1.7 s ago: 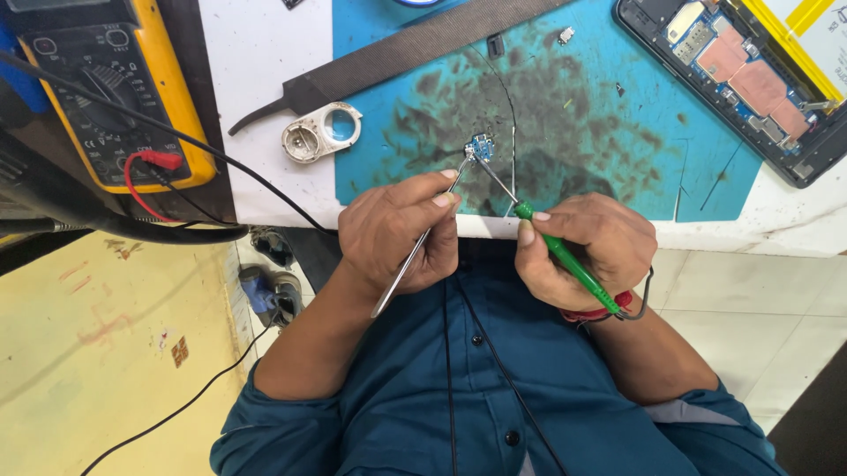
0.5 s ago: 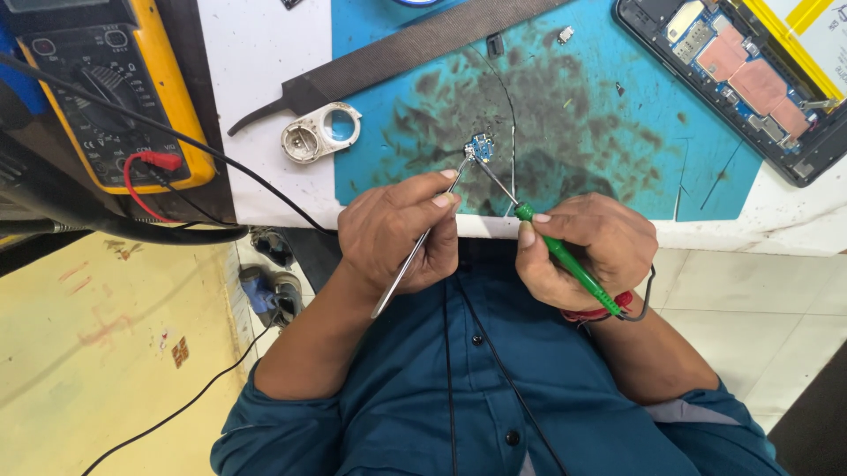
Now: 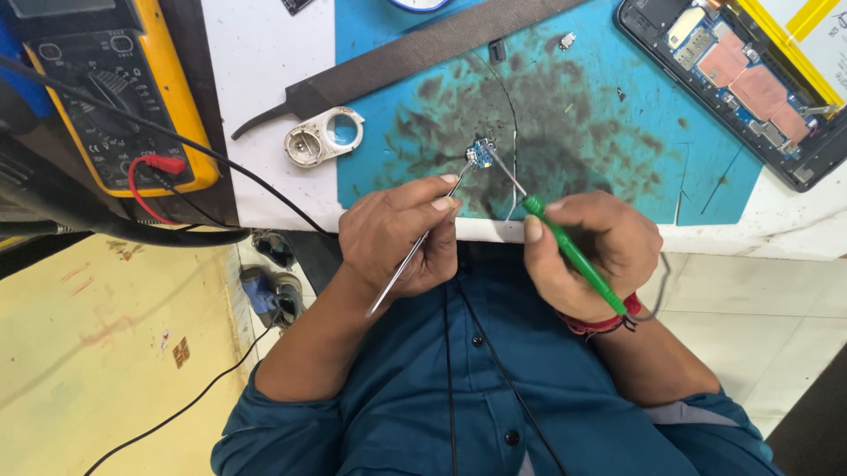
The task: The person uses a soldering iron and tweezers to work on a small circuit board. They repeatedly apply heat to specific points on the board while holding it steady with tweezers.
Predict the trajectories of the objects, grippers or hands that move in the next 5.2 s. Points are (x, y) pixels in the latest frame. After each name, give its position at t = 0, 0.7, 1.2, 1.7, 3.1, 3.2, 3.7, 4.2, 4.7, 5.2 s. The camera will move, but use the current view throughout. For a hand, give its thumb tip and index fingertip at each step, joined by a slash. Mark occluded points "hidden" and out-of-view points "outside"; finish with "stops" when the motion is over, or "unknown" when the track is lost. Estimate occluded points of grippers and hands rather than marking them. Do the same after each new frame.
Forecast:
green-handled soldering iron: (555, 230) (550, 243) (549, 245) (546, 245) (510, 138) (513, 140) (612, 178) (572, 221) (563, 229) (563, 227)
metal tweezers: (420, 241) (420, 243) (421, 245) (421, 245) (367, 209) (343, 218) (377, 62) (323, 40) stops
left hand: (457, 199)/(441, 202) (458, 199)/(441, 201) (459, 201)/(442, 202) (461, 201)/(442, 203) (411, 194)/(376, 184) (394, 193)/(370, 185) (380, 109)/(360, 78) (458, 167)/(477, 140) (453, 169)/(468, 156) (451, 171)/(467, 159)
right hand: (537, 218)/(559, 212) (530, 224)/(553, 225) (530, 224)/(552, 227) (526, 225)/(548, 226) (480, 160)/(485, 131) (498, 163)/(490, 132) (610, 205)/(619, 138) (559, 214)/(583, 205) (546, 217)/(567, 215) (543, 215)/(563, 214)

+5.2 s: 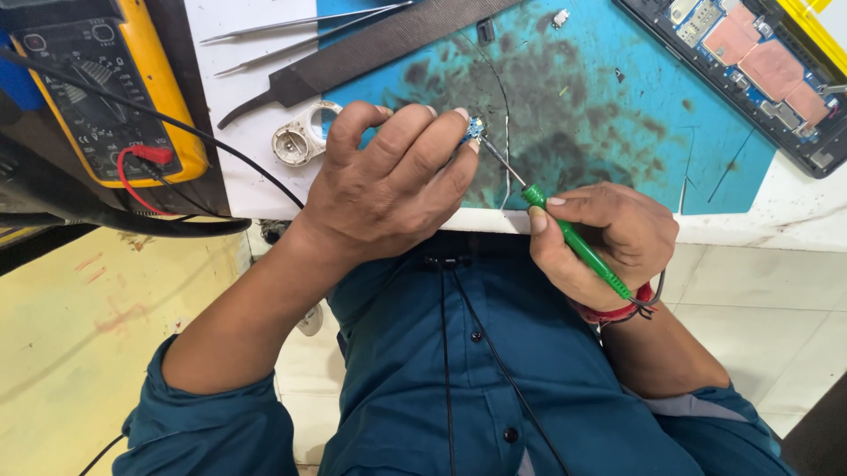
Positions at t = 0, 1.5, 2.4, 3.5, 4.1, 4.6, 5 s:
green-handled soldering iron: (557, 219) (556, 220) (558, 219) (592, 209) (582, 201) (568, 193) (564, 203)
left hand: (440, 163)/(456, 150) (443, 166)/(449, 153) (443, 170)/(451, 150) (458, 147)/(462, 85) (456, 154)/(454, 112) (464, 148)/(452, 119) (461, 164)/(454, 136)
right hand: (537, 207)/(556, 206) (537, 206)/(558, 206) (541, 207)/(563, 205) (586, 200)/(603, 194) (568, 190)/(584, 186) (553, 181)/(571, 181) (547, 188)/(565, 185)

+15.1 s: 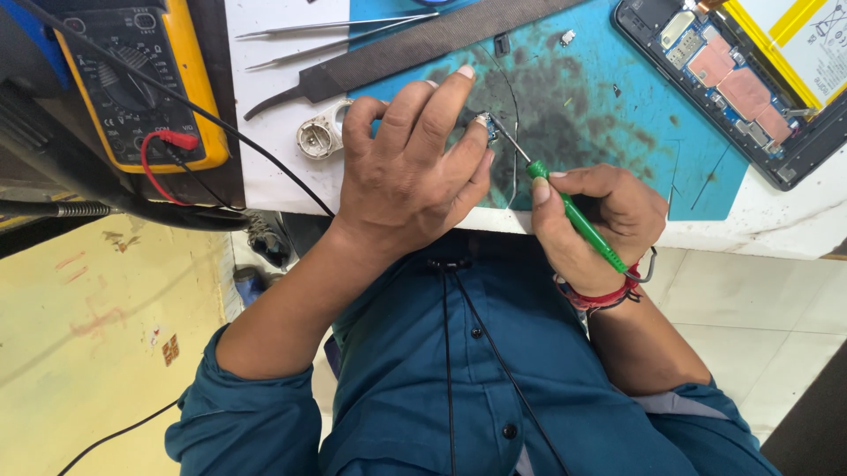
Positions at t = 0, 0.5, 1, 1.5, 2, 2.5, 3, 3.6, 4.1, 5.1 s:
green-handled soldering iron: (559, 196) (579, 197) (581, 193) (580, 192) (579, 191) (578, 191) (586, 193) (585, 194) (590, 196) (563, 208)
left hand: (475, 158)/(469, 134) (473, 157)/(468, 132) (483, 152)/(475, 125) (485, 150)/(475, 123) (484, 150)/(474, 124) (481, 150)/(467, 116) (487, 154)/(479, 117) (483, 156)/(473, 111) (483, 159)/(470, 142) (477, 193)/(465, 146)
right hand: (545, 181)/(559, 181) (570, 185)/(589, 183) (573, 183)/(591, 177) (572, 182)/(590, 176) (570, 183)/(588, 175) (571, 182)/(590, 177) (581, 185)/(598, 179) (577, 184)/(595, 178) (582, 188)/(601, 179) (543, 192)/(562, 191)

